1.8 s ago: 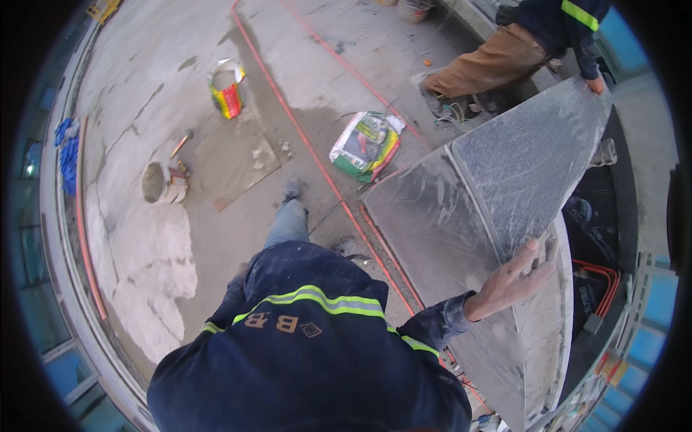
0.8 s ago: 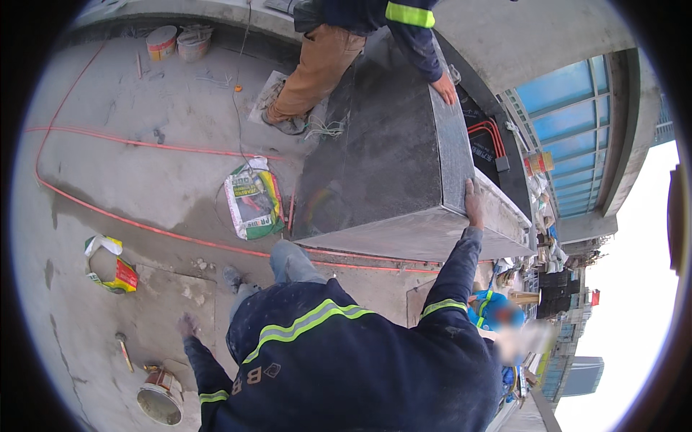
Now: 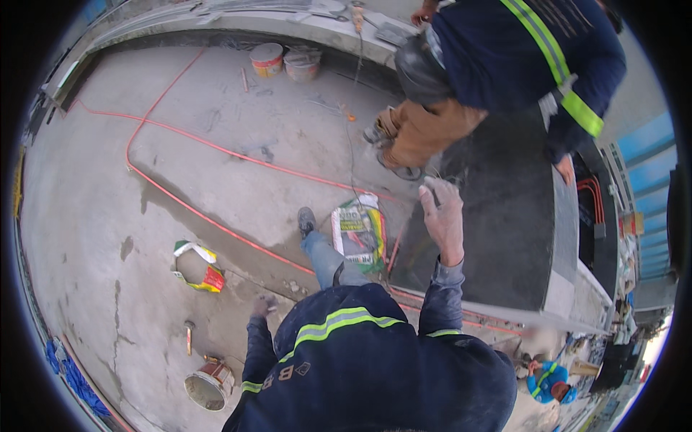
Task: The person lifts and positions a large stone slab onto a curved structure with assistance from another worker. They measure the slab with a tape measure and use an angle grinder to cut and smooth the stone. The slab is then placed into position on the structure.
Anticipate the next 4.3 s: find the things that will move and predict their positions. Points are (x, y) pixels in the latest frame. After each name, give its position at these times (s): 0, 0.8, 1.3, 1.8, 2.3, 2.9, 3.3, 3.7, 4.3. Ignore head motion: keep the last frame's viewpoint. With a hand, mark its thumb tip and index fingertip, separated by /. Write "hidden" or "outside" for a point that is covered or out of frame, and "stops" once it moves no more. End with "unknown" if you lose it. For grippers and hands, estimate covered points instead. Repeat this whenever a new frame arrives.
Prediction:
orange angle grinder: (358, 16) (358, 16) (358, 16) (358, 16) (357, 18) (352, 12) outside (350, 2) (326, 13)
left hand: (272, 293)/(272, 295) (236, 245)/(237, 251) (218, 148)/(218, 154) (239, 140)/(238, 141) (252, 99)/(250, 101) (319, 21)/(320, 29) (341, 1)/(358, 12) (348, 12)/(357, 17) (320, 40)/(332, 44)
right hand: (424, 189)/(428, 180) (303, 117)/(308, 121) (300, 78)/(304, 82) (340, 42)/(349, 38) (349, 47)/(355, 47) (338, 41)/(341, 46) (323, 31)/(329, 35) (323, 35)/(336, 43) (300, 49)/(318, 61)

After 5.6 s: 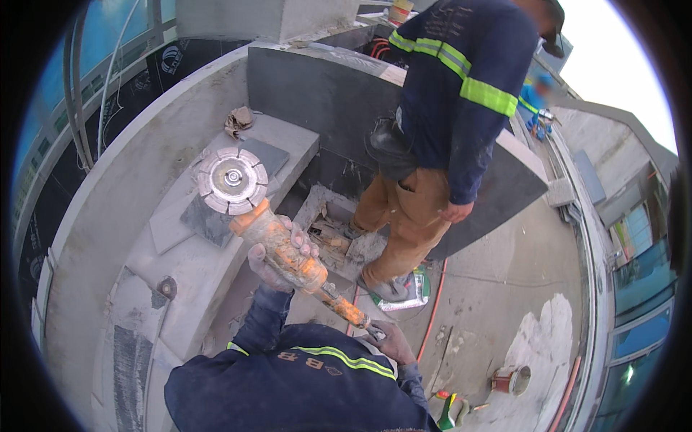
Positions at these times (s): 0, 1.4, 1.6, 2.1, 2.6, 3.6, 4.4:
orange angle grinder: (277, 242) (283, 234) (282, 234) (304, 243) (323, 246) (240, 158) (242, 152)
left hand: (253, 250)/(286, 224) (262, 245)/(294, 218) (262, 247)/(295, 217) (263, 258)/(293, 220) (306, 244)/(318, 233) (249, 335)/(257, 343) (261, 321)/(268, 330)
right hand: (366, 338)/(370, 322) (355, 318)/(365, 301) (360, 309)/(368, 295) (380, 311)/(385, 299) (371, 289)/(355, 286) (271, 189)/(273, 190) (256, 194)/(262, 191)

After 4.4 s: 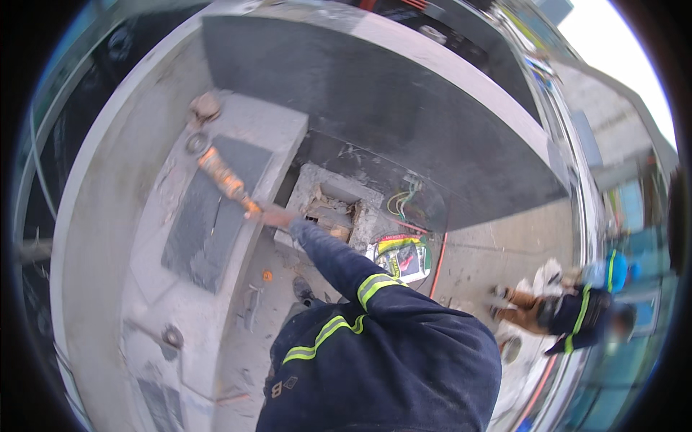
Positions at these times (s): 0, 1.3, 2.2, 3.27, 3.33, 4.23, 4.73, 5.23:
orange angle grinder: (220, 173) (237, 179) stops
orange tape measure with yellow blade: (267, 275) (267, 275) (267, 275) (446, 267) (450, 267) (466, 297) (495, 291) (564, 255)
left hand: (279, 342)/(285, 346) (346, 354)/(337, 351) (273, 279)/(260, 270) (437, 269)/(434, 271) (446, 265)/(442, 267) (457, 289)/(452, 290) (491, 231)/(484, 233) (568, 143)/(561, 140)
right hand: (247, 216)/(252, 201) (367, 286)/(365, 276) (357, 355)/(370, 343) (448, 273)/(443, 270) (454, 267)/(450, 265) (461, 296)/(456, 292) (482, 291)/(478, 285) (567, 250)/(568, 244)

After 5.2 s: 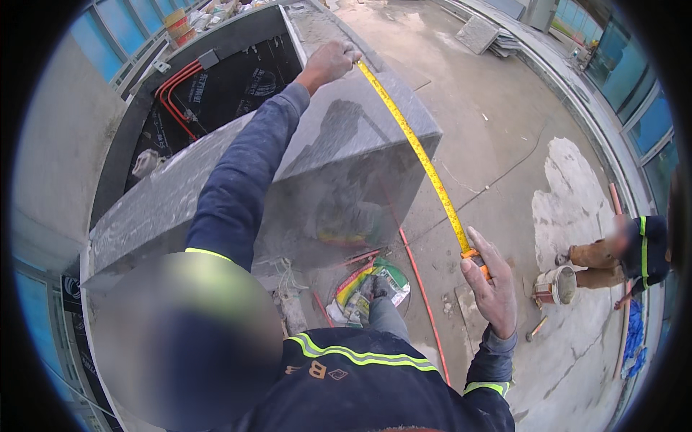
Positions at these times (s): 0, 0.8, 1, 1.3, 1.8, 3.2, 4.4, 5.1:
orange tape measure with yellow blade: (475, 265) (482, 282) (483, 281) (486, 280) (486, 271) (255, 315) (196, 359) (201, 362)
left hand: (358, 56)/(348, 63) (374, 74)/(367, 77) (373, 75)/(365, 78) (371, 76)/(360, 85) (374, 73)/(363, 81) (204, 264)/(220, 276) (173, 297)/(179, 314) (174, 299)/(182, 314)
right hand: (464, 267)/(472, 236) (477, 264)/(478, 235) (474, 267)/(478, 236) (473, 271)/(480, 236) (473, 276)/(481, 238) (279, 312)/(250, 282) (287, 164)/(279, 144) (286, 163)/(280, 144)

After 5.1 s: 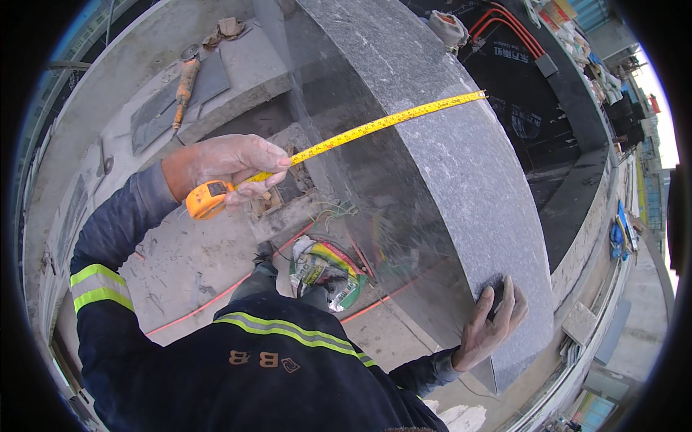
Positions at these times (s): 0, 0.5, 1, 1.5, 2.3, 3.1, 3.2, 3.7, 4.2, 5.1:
orange tape measure with yellow blade: (209, 199) (209, 204) (214, 248) (228, 292) (199, 40) (189, 29) (188, 27) (183, 22) (182, 22) (178, 26)
left hand: (289, 159)/(269, 181) (292, 165)/(272, 188) (236, 179)/(237, 206) (245, 244)/(246, 259) (229, 14)/(219, 24) outside/(220, 5) outside/(219, 4) outside/(217, 6) (222, 2)/(211, 12) (218, 9)/(207, 21)
right hand: (490, 291)/(510, 278) (490, 290)/(509, 279) (449, 198)/(462, 181) (433, 138)/(442, 133) (409, 137)/(449, 113) (421, 146)/(460, 118) (420, 145)/(459, 118) (421, 145)/(454, 115) (404, 150)/(456, 123) (397, 154)/(453, 134)

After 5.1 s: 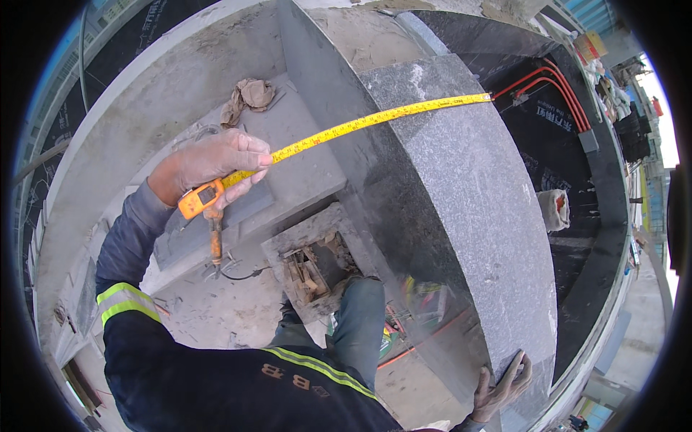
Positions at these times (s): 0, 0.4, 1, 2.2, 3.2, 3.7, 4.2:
orange tape measure with yellow blade: (201, 199) (201, 200) (219, 233) (362, 376) outside outside outside
left hand: (272, 160)/(254, 180) (271, 162)/(251, 183) (287, 181)/(270, 201) (430, 378)/(426, 376) outside (542, 364)/(550, 351) (549, 377)/(556, 361)
right hand: (484, 368)/(524, 352) (483, 369)/(523, 353) (485, 366)/(520, 349) (496, 344)/(524, 329) outside outside outside

